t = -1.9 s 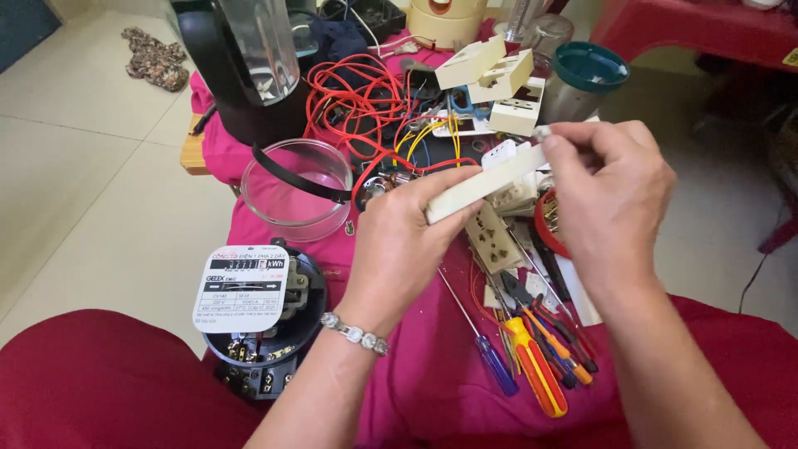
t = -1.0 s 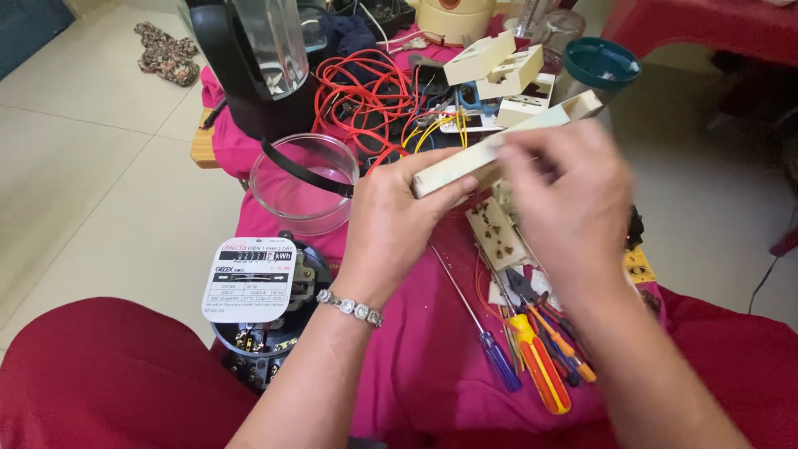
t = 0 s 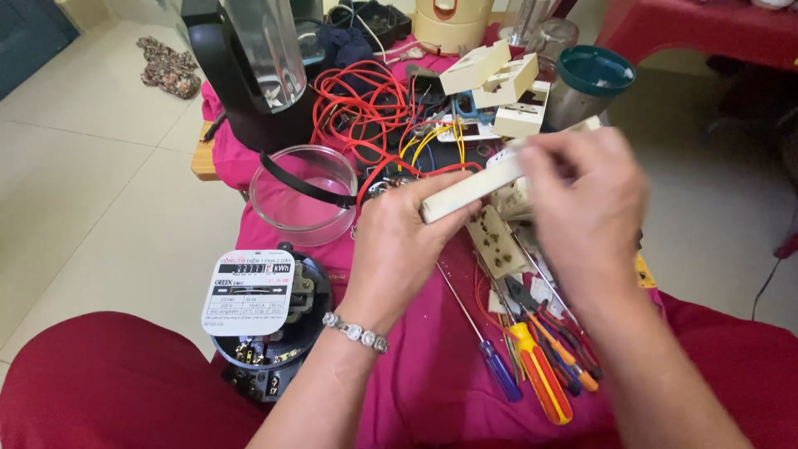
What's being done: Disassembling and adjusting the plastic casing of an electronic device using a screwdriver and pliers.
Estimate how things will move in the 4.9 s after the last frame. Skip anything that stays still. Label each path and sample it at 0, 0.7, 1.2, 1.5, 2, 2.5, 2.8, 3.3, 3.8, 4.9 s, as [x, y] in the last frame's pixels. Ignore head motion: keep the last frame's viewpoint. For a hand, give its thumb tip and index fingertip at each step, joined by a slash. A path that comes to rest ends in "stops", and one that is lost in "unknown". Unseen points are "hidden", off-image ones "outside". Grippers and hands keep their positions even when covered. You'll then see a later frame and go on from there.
cream perforated plastic casing panel: [501, 175] [505, 173] [513, 170] [515, 172] [525, 180] [514, 185] [514, 186] [517, 188] [513, 189] [493, 195]
small white cleaning wad: [516, 146] [569, 131] [578, 124] [554, 132] [571, 143] [559, 144] [542, 153] [566, 144] [563, 149] [503, 175]
left hand: [470, 211]/[465, 179] [467, 211]/[461, 177] [468, 206]/[478, 161] [501, 197]/[484, 168] [500, 207]/[490, 175] [494, 212]/[484, 178] [495, 213]/[481, 180] [495, 215]/[484, 181] [497, 212]/[483, 182] [501, 209]/[488, 183]
right hand: [531, 154]/[535, 149] [585, 134]/[584, 133] [592, 130]/[596, 126] [568, 135]/[570, 137] [584, 146]/[585, 146] [573, 150]/[562, 143] [559, 157]/[554, 143] [581, 144]/[582, 137] [577, 151]/[577, 149] [517, 183]/[515, 177]

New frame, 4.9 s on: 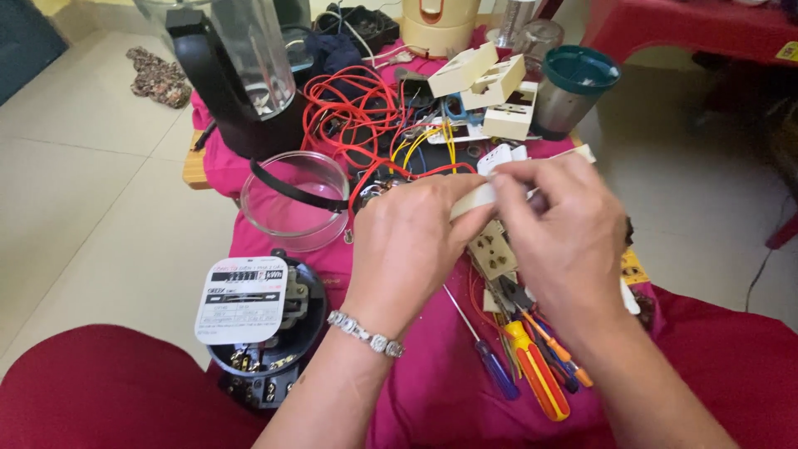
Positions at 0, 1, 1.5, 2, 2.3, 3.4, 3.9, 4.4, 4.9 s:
cream perforated plastic casing panel: [481, 196] [505, 173] [507, 174] [500, 166] [471, 178] [462, 174] [450, 181] [455, 182] [485, 193]
small white cleaning wad: [491, 176] [537, 152] [536, 157] [569, 138] [545, 137] [524, 175] [505, 223] [488, 267] [472, 308]
purple-handled screwdriver: [479, 340] [479, 340] [479, 340] [479, 340] [479, 340] [479, 340] [479, 340] [469, 314] [549, 267]
left hand: [490, 210]/[477, 184] [483, 202]/[469, 166] [484, 203]/[466, 169] [475, 198]/[461, 158] [445, 189]/[420, 142] [418, 194]/[406, 163] [403, 191]/[387, 151] [402, 190]/[393, 161] [425, 232]/[416, 194]
right hand: [505, 183]/[503, 177] [546, 157]/[546, 149] [545, 162]/[546, 161] [592, 137]/[581, 131] [566, 134]/[568, 123] [536, 177]/[538, 183] [472, 284]/[461, 265] [465, 307]/[459, 296] [567, 274]/[532, 255]

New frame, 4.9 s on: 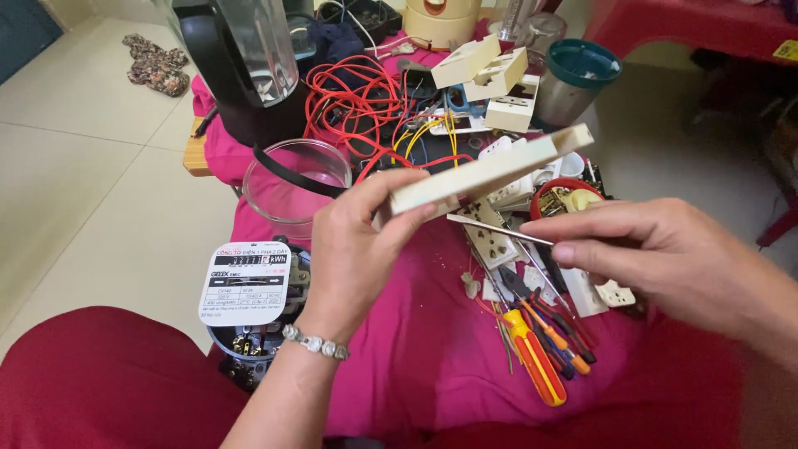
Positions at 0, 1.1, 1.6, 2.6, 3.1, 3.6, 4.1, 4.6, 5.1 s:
cream perforated plastic casing panel: [486, 175] [497, 204] stops
purple-handled screwdriver: [549, 243] [572, 222] [611, 217] [622, 197] [649, 197] [654, 207] [638, 209] [635, 211] [641, 206]
left hand: [428, 214]/[419, 176] [442, 258]/[442, 216] [446, 256]/[444, 215] stops
right hand: [565, 256]/[531, 238] [577, 230]/[547, 217] [561, 234]/[528, 222] [564, 227]/[533, 218] [585, 220]/[555, 210] [577, 228]/[546, 217] [577, 230]/[545, 224] [567, 228]/[542, 224] [579, 221]/[555, 216]

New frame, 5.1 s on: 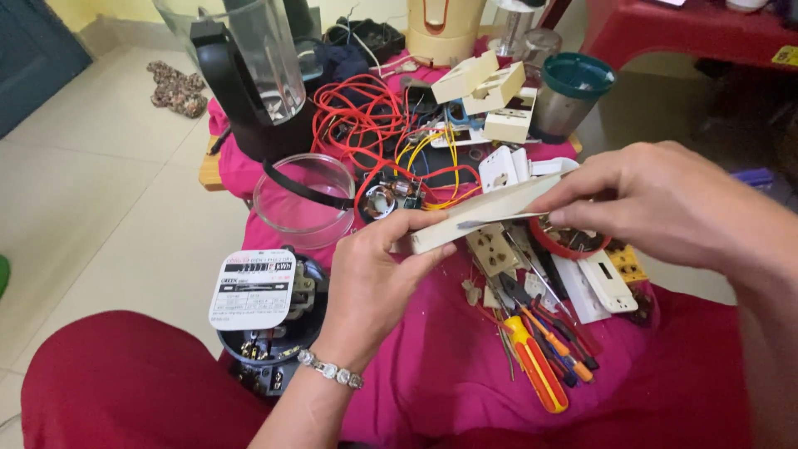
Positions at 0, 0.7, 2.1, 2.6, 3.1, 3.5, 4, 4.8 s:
cream perforated plastic casing panel: [489, 210] [496, 211] [462, 170] [460, 175] [457, 181] [488, 147] [478, 144] [472, 170]
small white cleaning wad: [471, 292] [471, 292] [472, 284] [484, 149] [455, 151] [393, 172] [377, 174] [503, 127]
purple-handled screwdriver: [617, 202] [624, 206] [449, 367] stops
left hand: [446, 255]/[444, 219] [449, 252]/[447, 216] [419, 187]/[401, 144] [416, 194]/[404, 158] [424, 198]/[416, 164] [412, 197]/[412, 164] [407, 192]/[410, 161] [428, 197]/[420, 167]
right hand: [571, 223]/[550, 218] [575, 223]/[552, 218] [474, 298]/[481, 290] [498, 166]/[498, 142] [471, 153]/[473, 140] [409, 177]/[406, 168] [392, 184]/[392, 177] [516, 121]/[523, 130]

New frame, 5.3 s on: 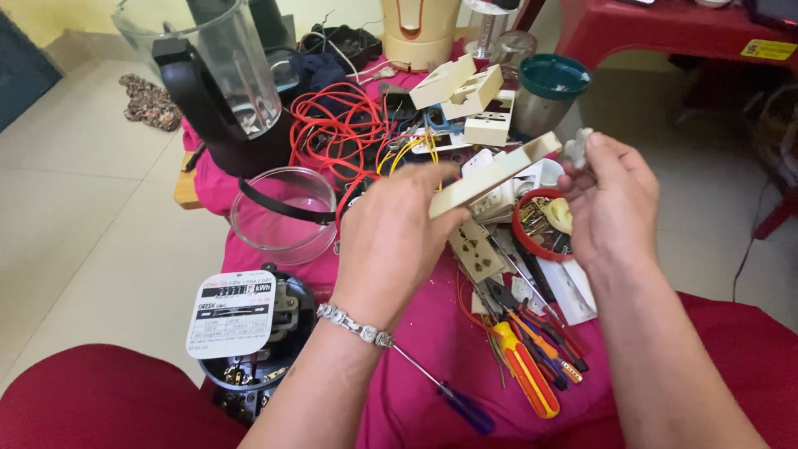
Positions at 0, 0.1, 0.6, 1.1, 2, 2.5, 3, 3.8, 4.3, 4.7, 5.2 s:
cream perforated plastic casing panel: [489, 177] [491, 174] [465, 177] [472, 201] [470, 192] [469, 185] [448, 160] [396, 209] [410, 217] [398, 213] [367, 232]
small white cleaning wad: [577, 148] [573, 153] [570, 118] [484, 165] [454, 192] [443, 192] [459, 224] [470, 136] [483, 143] [499, 139] [336, 195]
left hand: [459, 219]/[450, 170] [457, 213]/[454, 183] [433, 225]/[422, 183] [443, 250]/[447, 199] [437, 254]/[446, 195] [436, 246]/[437, 194] [422, 217]/[408, 181] [335, 254]/[324, 196] [357, 203]/[349, 191] [336, 209]/[325, 193] [343, 221]/[332, 213]
right hand: [601, 141]/[594, 142] [596, 144]/[588, 146] [582, 124]/[586, 111] [499, 162]/[499, 155] [469, 200]/[467, 187] [460, 202]/[463, 191] [468, 238]/[465, 231] [482, 142]/[476, 124] [493, 153]/[492, 139] [510, 143]/[510, 135] [351, 205]/[344, 190]

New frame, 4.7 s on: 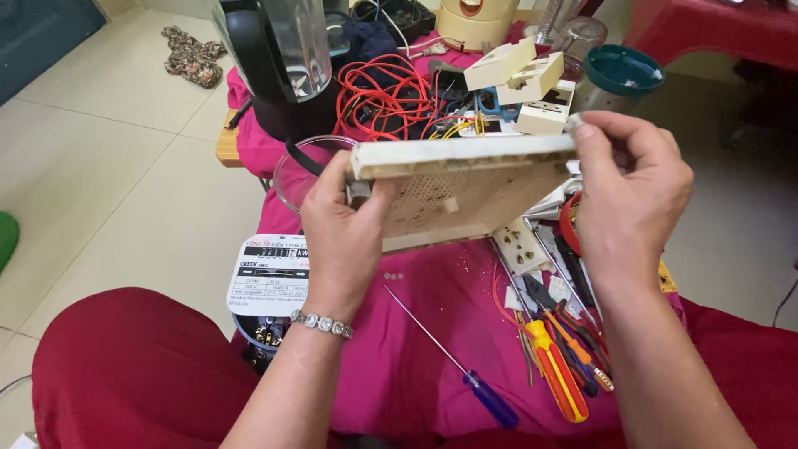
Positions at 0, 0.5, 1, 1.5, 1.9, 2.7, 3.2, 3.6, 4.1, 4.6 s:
cream perforated plastic casing panel: [459, 191] [423, 207] [425, 209] [449, 201] [456, 200] [473, 194] [486, 152] [527, 152] [516, 170] [477, 186]
small white cleaning wad: [572, 125] [407, 163] [409, 163] [476, 152] [596, 157] [625, 144] [649, 133] [687, 103] [589, 125] [480, 133]
left hand: [395, 180]/[386, 163] [400, 193]/[390, 184] [404, 193]/[391, 185] [409, 184]/[396, 189] [400, 190]/[390, 179] [378, 181]/[376, 177] [408, 189]/[308, 163] [461, 202]/[348, 162] [479, 163]/[471, 146] [471, 176]/[462, 158]
right hand: [585, 130]/[584, 122] [421, 176]/[415, 159] [424, 170]/[421, 160] [486, 161]/[480, 151] [603, 154]/[602, 153] [620, 161]/[601, 146] [616, 149]/[626, 104] [647, 134]/[661, 85] [616, 136]/[605, 105] [504, 137]/[503, 133]

